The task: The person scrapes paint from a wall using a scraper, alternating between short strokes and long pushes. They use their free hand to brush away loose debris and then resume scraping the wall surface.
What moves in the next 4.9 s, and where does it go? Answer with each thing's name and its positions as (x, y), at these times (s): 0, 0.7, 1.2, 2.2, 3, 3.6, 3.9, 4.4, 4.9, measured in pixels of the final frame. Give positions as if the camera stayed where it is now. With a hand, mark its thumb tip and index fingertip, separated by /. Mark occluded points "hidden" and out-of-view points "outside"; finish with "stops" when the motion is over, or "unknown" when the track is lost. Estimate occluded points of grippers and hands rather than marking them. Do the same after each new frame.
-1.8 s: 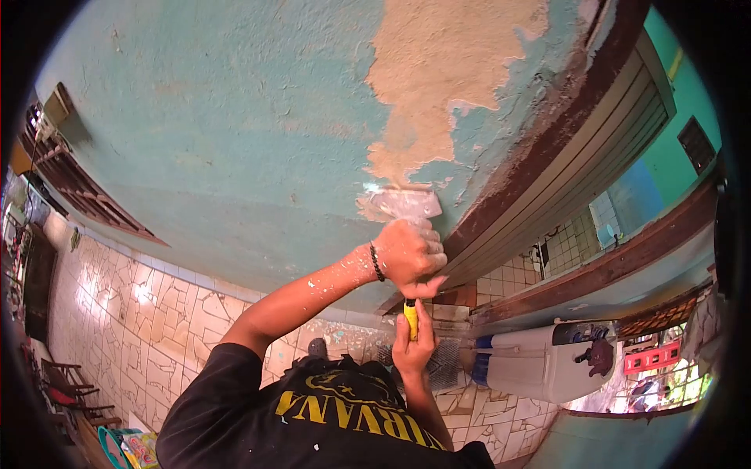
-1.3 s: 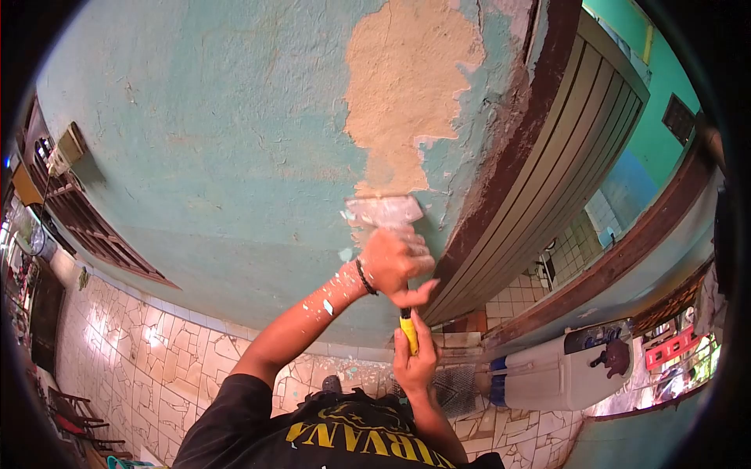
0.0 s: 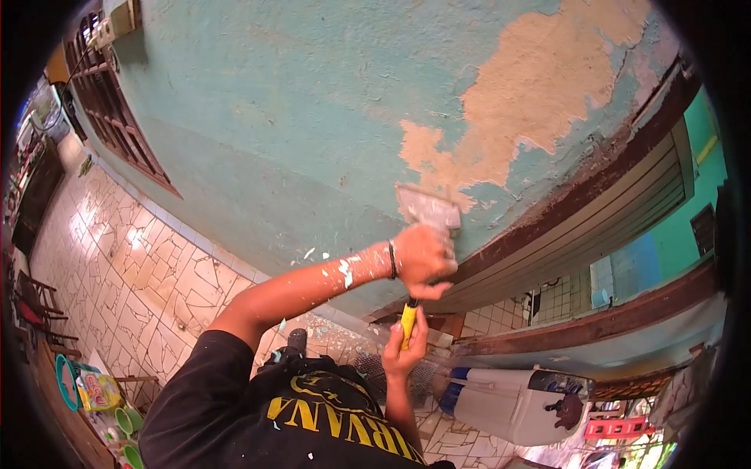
paint scraper with yellow and black handle: (418, 272) (419, 273) (422, 240) (423, 272) (438, 248) (466, 203) (457, 210) (451, 222) (508, 145)
left hand: (441, 286)/(432, 268) (442, 283)/(433, 266) (454, 252)/(438, 229) (447, 285)/(440, 267) (472, 259)/(455, 236) (504, 211)/(479, 181) (502, 216)/(474, 187) (493, 224)/(466, 197) (564, 137)/(521, 98)
right hand: (400, 326)/(421, 309) (398, 327)/(418, 310) (402, 310)/(425, 289) (401, 331)/(422, 314) (412, 314)/(434, 296) (431, 294)/(459, 266) (424, 303)/(454, 271) (415, 309)/(447, 279) (460, 258)/(498, 217)

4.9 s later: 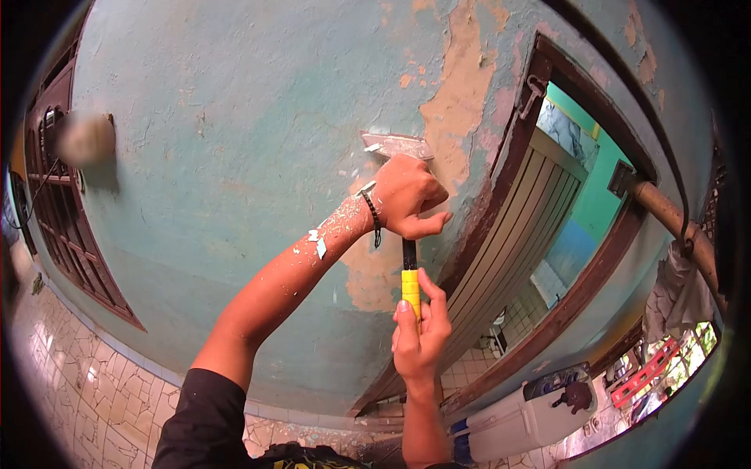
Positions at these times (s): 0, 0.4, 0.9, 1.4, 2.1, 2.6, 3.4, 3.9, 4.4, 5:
paint scraper with yellow and black handle: (408, 237) (390, 281) (411, 251) (424, 230) (428, 231) (447, 226) (464, 211) (464, 223) (448, 218) (442, 178)
left hand: (437, 219)/(408, 208) (420, 273)/(398, 261) (443, 233)/(413, 223) (457, 209)/(428, 199) (461, 214)/(432, 204) (481, 209)/(451, 200) (499, 194)/(469, 183) (498, 209)/(472, 199) (485, 203)/(457, 193) (477, 151)/(442, 147)
right hand: (404, 306)/(417, 277) (382, 347)/(397, 321) (410, 316)/(423, 286) (423, 296)/(436, 265) (427, 304)/(439, 273) (446, 298)/(457, 267) (463, 280)/(475, 249) (463, 290)/(475, 261) (445, 286)/(458, 256) (446, 250)/(457, 219)

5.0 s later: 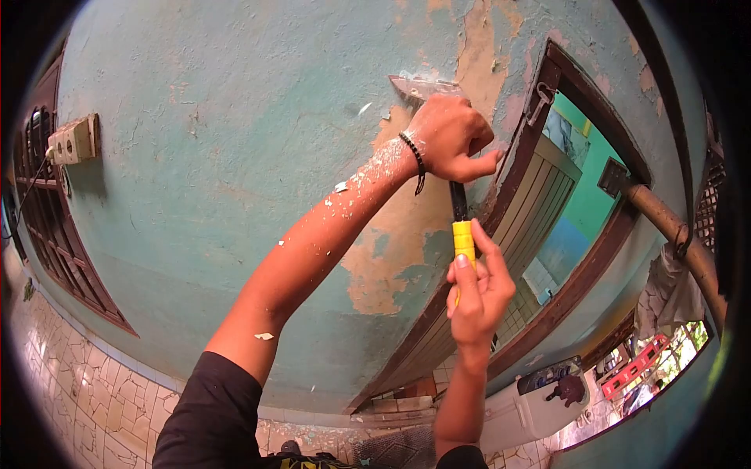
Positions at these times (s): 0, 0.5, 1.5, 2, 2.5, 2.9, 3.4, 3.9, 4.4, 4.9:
paint scraper with yellow and black handle: (456, 188) (444, 196) (439, 74) (376, 355) (406, 388) (420, 346) (436, 318) (429, 315) (421, 319) (414, 324)
left hand: (492, 162)/(456, 155) (477, 170)/(443, 164) (475, 38)/(452, 42) (383, 358)/(375, 342) (307, 405)/(306, 396) (400, 367)/(404, 348) (439, 309)/(423, 314) (428, 306)/(415, 311) (417, 313)/(405, 312) (414, 319)/(402, 314)
right hand: (460, 262)/(470, 229) (452, 273)/(460, 238) (459, 151)/(460, 122) (403, 391)/(408, 375) (436, 402)/(442, 392) (468, 371)/(476, 363) (483, 339)/(484, 323) (475, 336)/(477, 319) (460, 342)/(467, 330) (457, 354)/(466, 344)

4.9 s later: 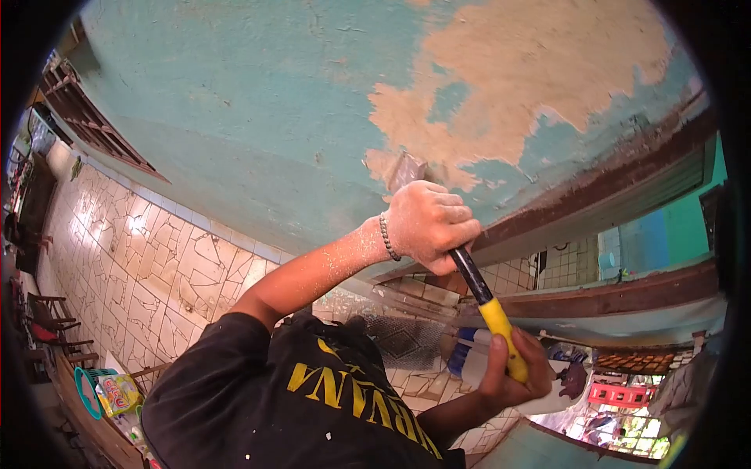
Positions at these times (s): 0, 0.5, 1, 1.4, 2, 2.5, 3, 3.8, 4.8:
paint scraper with yellow and black handle: (461, 258) (461, 252) (465, 250) (468, 247) (439, 232) (451, 239) (458, 247) (312, 198) (326, 236)
left hand: (465, 249)/(451, 235) (462, 242)/(451, 230) (460, 237)/(450, 222) (460, 229)/(445, 212) (441, 220)/(430, 207) (450, 228)/(440, 213) (449, 224)/(436, 210) (328, 182)/(297, 162) (345, 250)/(333, 229)
right hand: (497, 338)/(516, 331) (499, 320)/(515, 317) (505, 324)/(524, 320) (502, 316)/(520, 311) (488, 315)/(510, 309) (495, 320)/(514, 315) (495, 320)/(514, 317) (347, 255)/(364, 249) (312, 281)/(331, 267)

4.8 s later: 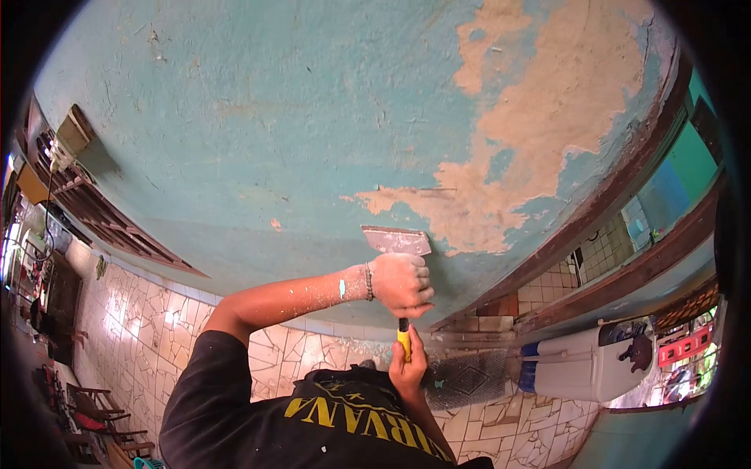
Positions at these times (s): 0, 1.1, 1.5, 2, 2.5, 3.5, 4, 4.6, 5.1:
paint scraper with yellow and black handle: (401, 300) (431, 278) (431, 307) (442, 141) outside (291, 298) (317, 328) (380, 364) (345, 373)
left hand: (426, 308)/(410, 293) (458, 281)/(442, 261) (452, 310)/(442, 293) (454, 67)/(416, 45) outside (129, 75)/(118, 72) (278, 320)/(270, 315) (313, 358)/(309, 361) (360, 382)/(366, 364)
right hand: (396, 343)/(409, 326) (426, 336)/(442, 320) (428, 351)/(441, 337) (459, 276)/(487, 222) (153, 42)/outside unknown

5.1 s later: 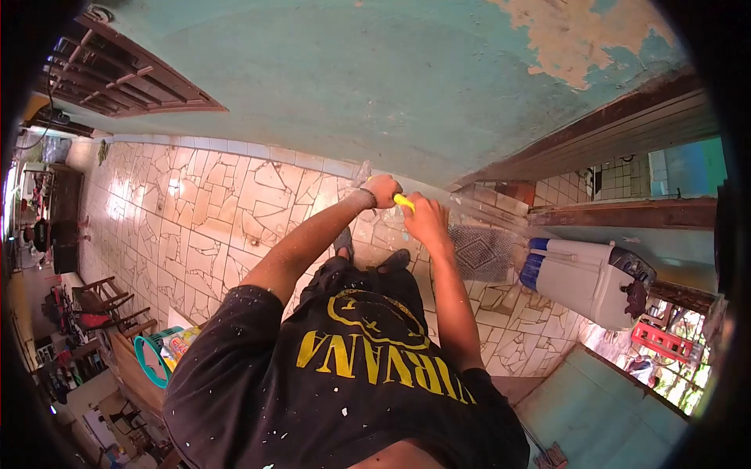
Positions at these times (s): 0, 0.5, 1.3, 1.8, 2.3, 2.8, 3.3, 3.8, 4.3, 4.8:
paint scraper with yellow and black handle: (385, 191) (352, 192) (362, 193) (367, 193) (366, 198) (360, 199) (314, 207) (313, 205) (323, 214) (433, 221)
left hand: (396, 208)/(404, 190) (362, 201)/(355, 198) (366, 201)/(365, 197) (372, 202)/(371, 197) (367, 206)/(364, 205) (363, 201)/(366, 199) (321, 207)/(326, 204) (322, 209)/(328, 200) (334, 216)/(339, 208) (439, 230)/(449, 215)
right hand: (404, 209)/(409, 199) (330, 212)/(321, 201) (280, 294)/(258, 245) (335, 219)/(331, 193) (377, 181)/(384, 169) (358, 290)/(339, 248) (376, 253)/(368, 250) (314, 273)/(312, 278) (411, 367)/(366, 344) (515, 268)/(511, 233)

